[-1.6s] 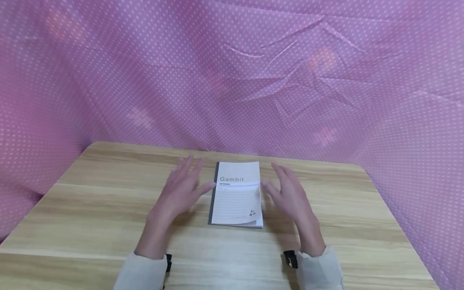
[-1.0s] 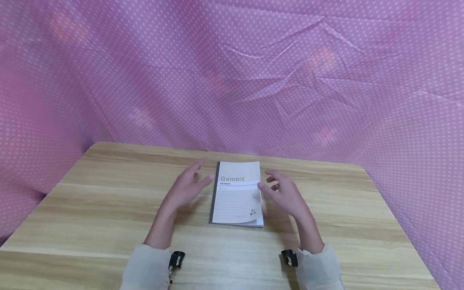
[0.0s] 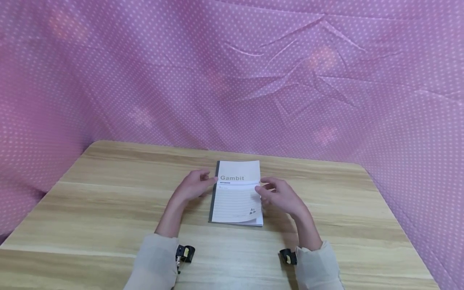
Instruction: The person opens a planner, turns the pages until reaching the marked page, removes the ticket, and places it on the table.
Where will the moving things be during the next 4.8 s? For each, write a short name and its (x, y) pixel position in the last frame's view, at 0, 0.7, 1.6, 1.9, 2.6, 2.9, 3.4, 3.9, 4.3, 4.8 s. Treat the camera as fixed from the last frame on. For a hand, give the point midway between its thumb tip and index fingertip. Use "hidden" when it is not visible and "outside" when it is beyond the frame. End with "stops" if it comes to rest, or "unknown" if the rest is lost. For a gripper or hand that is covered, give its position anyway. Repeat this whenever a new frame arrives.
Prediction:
white Gambit planner notebook: (237, 192) (237, 191) (236, 190) (236, 190) (236, 193) (235, 192) (233, 191) (224, 188) (217, 188) (215, 189)
left hand: (212, 175) (217, 183) (218, 175) (218, 168) (229, 172) (231, 174) (224, 172) (195, 167) (181, 168) (172, 169)
right hand: (255, 184) (256, 189) (248, 181) (243, 179) (228, 181) (227, 181) (232, 178) (249, 167) (251, 163) (251, 163)

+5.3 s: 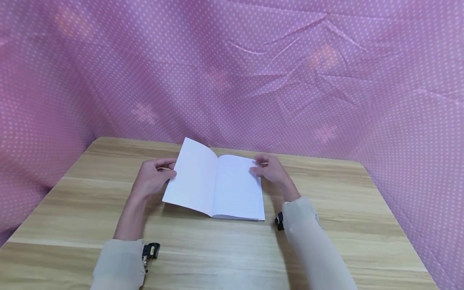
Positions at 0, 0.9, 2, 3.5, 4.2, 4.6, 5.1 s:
right hand: (249, 164) (249, 166) (252, 160) (227, 154) (208, 155) (201, 158) (193, 157)

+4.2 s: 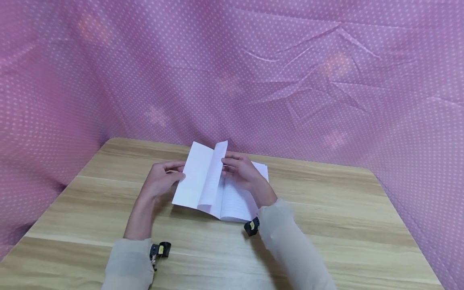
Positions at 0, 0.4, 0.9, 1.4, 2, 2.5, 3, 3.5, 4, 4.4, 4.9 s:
right hand: (219, 159) (212, 162) (203, 161) (194, 158) (196, 161) (208, 161) (225, 159) (239, 159) (248, 159) (252, 162) (255, 166)

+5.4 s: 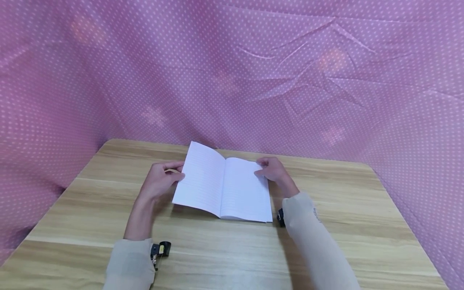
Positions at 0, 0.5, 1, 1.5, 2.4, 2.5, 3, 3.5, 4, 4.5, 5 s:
right hand: (253, 166) (253, 168) (253, 166) (254, 166) (257, 159) (257, 158) (254, 152) (242, 152) (231, 152) (218, 154) (208, 153)

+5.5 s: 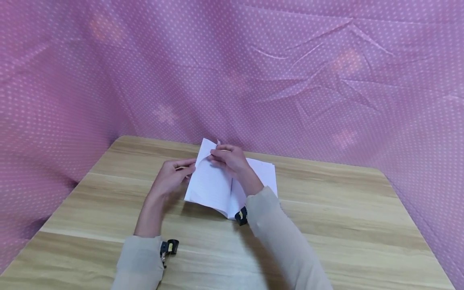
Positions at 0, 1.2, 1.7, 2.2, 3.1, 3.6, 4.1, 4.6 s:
right hand: (209, 150) (206, 149) (227, 152) (243, 155) (258, 161) (260, 165) stops

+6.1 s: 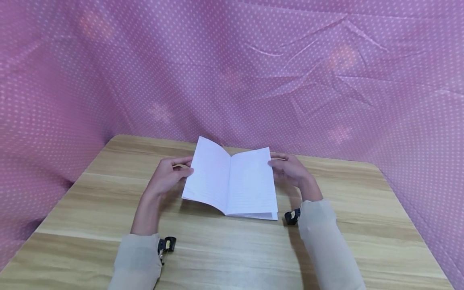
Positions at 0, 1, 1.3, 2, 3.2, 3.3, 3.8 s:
right hand: (264, 159) (256, 153) (249, 153) (238, 148) (216, 154) (214, 154) (208, 152)

